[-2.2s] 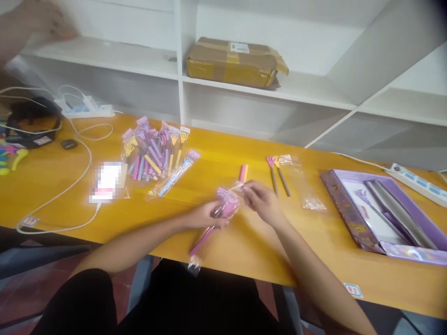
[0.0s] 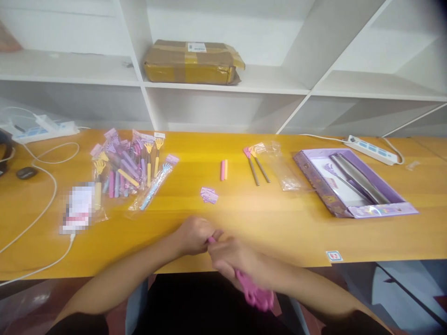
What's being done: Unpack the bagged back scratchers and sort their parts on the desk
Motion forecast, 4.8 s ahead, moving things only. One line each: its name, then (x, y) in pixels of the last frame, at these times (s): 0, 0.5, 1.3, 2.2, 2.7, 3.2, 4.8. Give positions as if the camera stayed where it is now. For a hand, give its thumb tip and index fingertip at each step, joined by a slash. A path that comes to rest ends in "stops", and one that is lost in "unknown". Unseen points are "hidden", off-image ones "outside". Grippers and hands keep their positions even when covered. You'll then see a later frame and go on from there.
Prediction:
pink back scratcher with metal shaft: (244, 279) (246, 297) (249, 300) (247, 296) (260, 267) (272, 237) (246, 164)
pink handle grip: (212, 241) (218, 247) (219, 245) (212, 237) (196, 207) (206, 225) (196, 195)
left hand: (220, 233)/(204, 243) (226, 233)/(211, 238) (223, 228)/(207, 232) (211, 217)/(199, 223) (202, 206)/(198, 211) (209, 224)/(212, 228) (200, 198)/(199, 208)
right hand: (215, 266)/(232, 274) (224, 296)/(235, 300) (238, 307)/(247, 316) (238, 303)/(247, 308) (260, 276)/(238, 269) (282, 226)/(272, 237) (247, 170)/(247, 160)

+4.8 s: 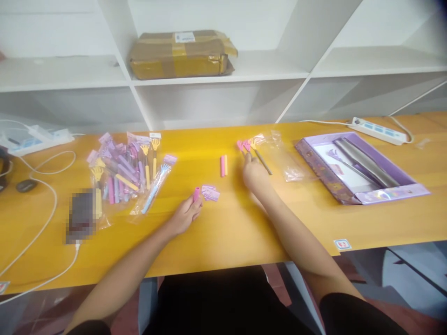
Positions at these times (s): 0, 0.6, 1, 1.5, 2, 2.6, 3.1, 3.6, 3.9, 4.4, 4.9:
pink handle grip: (196, 195) (199, 192) (204, 185) (211, 176) (218, 168) stops
blue back scratcher with metal shaft: (161, 179) (161, 179) (161, 179) (161, 179) (165, 176) (203, 217) (200, 218) (202, 219) (200, 219) (199, 217) (195, 213)
blue handle grip: (148, 203) (148, 203) (148, 203) (148, 203) (163, 221) (188, 251) (186, 253) (186, 252) (183, 250) (181, 247) (181, 246)
clear plastic bag: (154, 190) (154, 190) (154, 190) (154, 190) (161, 182) (194, 235) (191, 239) (195, 236) (191, 235) (190, 232) (191, 226)
purple label card: (170, 160) (170, 160) (170, 160) (170, 160) (173, 164) (213, 191) (208, 191) (209, 190) (210, 194) (211, 193) (213, 192)
left hand: (200, 199)/(201, 208) (201, 198)/(202, 198) (205, 202)/(207, 193) (176, 188)/(181, 186) (160, 184)/(156, 174) (210, 216)/(205, 210) (208, 208)/(209, 200) (210, 214)/(213, 204) (209, 211)/(211, 204) (208, 209)/(210, 200) (203, 205)/(203, 194)
right hand: (247, 164)/(247, 154) (228, 169)/(227, 170) (203, 175)/(208, 181) (215, 163)/(218, 164) (219, 184)/(221, 191) (208, 193)/(207, 187) (209, 196)/(207, 190) (212, 196)/(212, 198) (223, 187)/(223, 187) (220, 186)/(217, 190) (218, 184)/(219, 188)

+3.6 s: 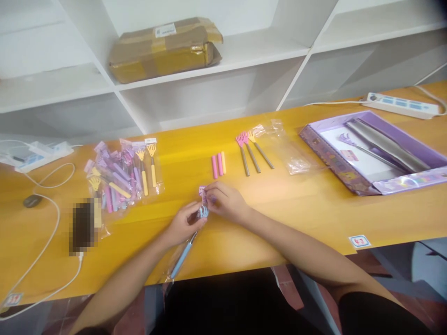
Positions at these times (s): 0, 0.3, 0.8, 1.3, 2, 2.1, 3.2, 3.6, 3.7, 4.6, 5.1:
blue back scratcher with metal shaft: (198, 223) (195, 224) (193, 221) (188, 218) (207, 205) (214, 199) (216, 208) (216, 203) (216, 204) (218, 210) (232, 251)
blue handle grip: (181, 261) (177, 259) (175, 256) (174, 256) (195, 233) (204, 219) (205, 223) (205, 220) (204, 220) (199, 225) (187, 214)
clear plastic bag: (187, 245) (185, 243) (182, 241) (182, 236) (204, 208) (217, 187) (308, 137) (274, 139) (276, 135) (295, 148) (295, 148)
left hand: (206, 218)/(210, 206) (204, 215)/(207, 206) (203, 213)/(207, 202) (197, 210)/(198, 197) (209, 228)/(210, 221) (210, 232)/(211, 224) (211, 226)/(216, 231) (210, 224)/(215, 228) (210, 224)/(215, 228) (211, 225)/(211, 228) (211, 223)/(203, 234)
right hand: (207, 199)/(206, 201) (218, 189)/(218, 189) (214, 188)/(211, 192) (213, 185)/(215, 189) (225, 172)/(227, 174) (230, 165)/(233, 166) (294, 116)/(299, 126) (271, 146)/(282, 135) (277, 145)/(283, 136) (206, 217)/(205, 222) (204, 231)/(222, 254)

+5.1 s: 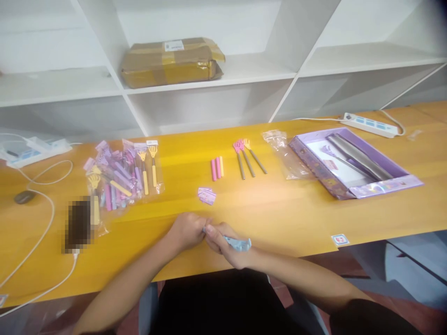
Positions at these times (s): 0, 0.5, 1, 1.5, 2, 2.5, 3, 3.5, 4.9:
blue back scratcher with metal shaft: (232, 242) (293, 238) (233, 150) (227, 153) (231, 156) (234, 162) stops
blue handle grip: (188, 212) (178, 201) (182, 200) (184, 203) (185, 181) (209, 174) stops
yellow back scratcher with metal shaft: (142, 160) (142, 160) (142, 160) (142, 160) (142, 160) (142, 160) (142, 160) (142, 159) (207, 212)
yellow handle grip: (145, 183) (145, 183) (145, 183) (145, 183) (145, 183) (145, 183) (145, 183) hidden (193, 246)
clear plastic bag: (144, 172) (144, 172) (144, 172) (144, 172) (144, 172) (144, 172) (144, 172) (143, 165) (196, 235)
purple label card: hidden hidden (139, 148) (139, 148) (139, 148) (139, 148) (139, 148) (140, 148) (218, 186)
left hand: (209, 222)/(202, 232) (181, 193)/(170, 206) (185, 200)/(178, 206) (186, 203)/(180, 208) (187, 189)/(188, 175) (204, 173)/(203, 162) (140, 163)/(144, 161) (158, 170)/(150, 167) (211, 208)/(212, 209)
right hand: (207, 224)/(222, 248) (279, 226)/(254, 238) (234, 160)/(231, 163) (231, 163)/(229, 161) (234, 171)/(231, 166) (230, 179)/(227, 178) (211, 188)/(220, 186) (215, 184)/(221, 187) (215, 188)/(212, 188)

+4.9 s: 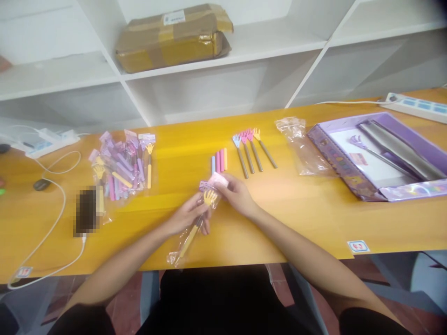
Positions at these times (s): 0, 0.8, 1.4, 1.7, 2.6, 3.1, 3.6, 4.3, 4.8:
yellow back scratcher with metal shaft: (205, 207) (202, 211) (205, 214) (203, 214) (202, 214) (202, 224) (226, 201) (225, 203) (223, 200)
yellow handle grip: (188, 242) (183, 250) (185, 252) (184, 250) (182, 249) (175, 254) (210, 226) (207, 221) (205, 219)
clear plastic bag: (193, 230) (190, 233) (193, 235) (192, 233) (189, 232) (188, 236) (213, 194) (299, 152) (297, 150)
purple label card: (219, 181) (208, 187) (211, 192) (217, 191) (217, 191) (210, 190) (205, 194) stops
left hand: (209, 205)/(210, 205) (212, 205)/(214, 195) (216, 212)/(218, 205) (215, 208)/(216, 194) (213, 208)/(216, 194) (218, 221)/(218, 210) (214, 239)/(217, 232) (217, 225)/(218, 230) (215, 219)/(217, 228)
right hand: (214, 183)/(212, 182) (212, 192)/(209, 189) (216, 192)/(213, 193) (228, 179)/(228, 180) (221, 187)/(220, 188) (218, 179)/(218, 181) (245, 160)/(243, 161) (301, 108)/(304, 119) (294, 122)/(311, 126)

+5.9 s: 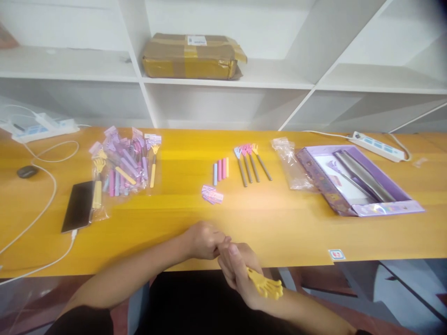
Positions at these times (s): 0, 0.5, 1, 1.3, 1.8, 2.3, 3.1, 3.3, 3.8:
yellow back scratcher with metal shaft: (251, 275) (273, 294) (323, 247) (317, 155) (264, 163) stops
yellow handle grip: hidden (228, 249) (216, 217) (203, 203) (204, 202) (204, 189) (231, 167) stops
bagged yellow back scratcher: (154, 165) (154, 165) (154, 165) (154, 165) (154, 165) (154, 165) (154, 165) (154, 165) (166, 164)
left hand: (227, 240)/(216, 249) (234, 239)/(220, 243) (211, 204)/(203, 213) (207, 199)/(196, 209) (207, 200)/(204, 207) (209, 193)/(217, 192) (200, 183)/(205, 178) (182, 174)/(187, 169) (167, 175)/(160, 161)
right hand: (229, 244)/(237, 278) (249, 255)/(250, 284) (366, 233)/(307, 243) (294, 168)/(290, 170) (267, 161)/(269, 164) (222, 194)/(222, 191) (234, 167)/(234, 168) (235, 169)/(233, 171) (235, 179)/(231, 178)

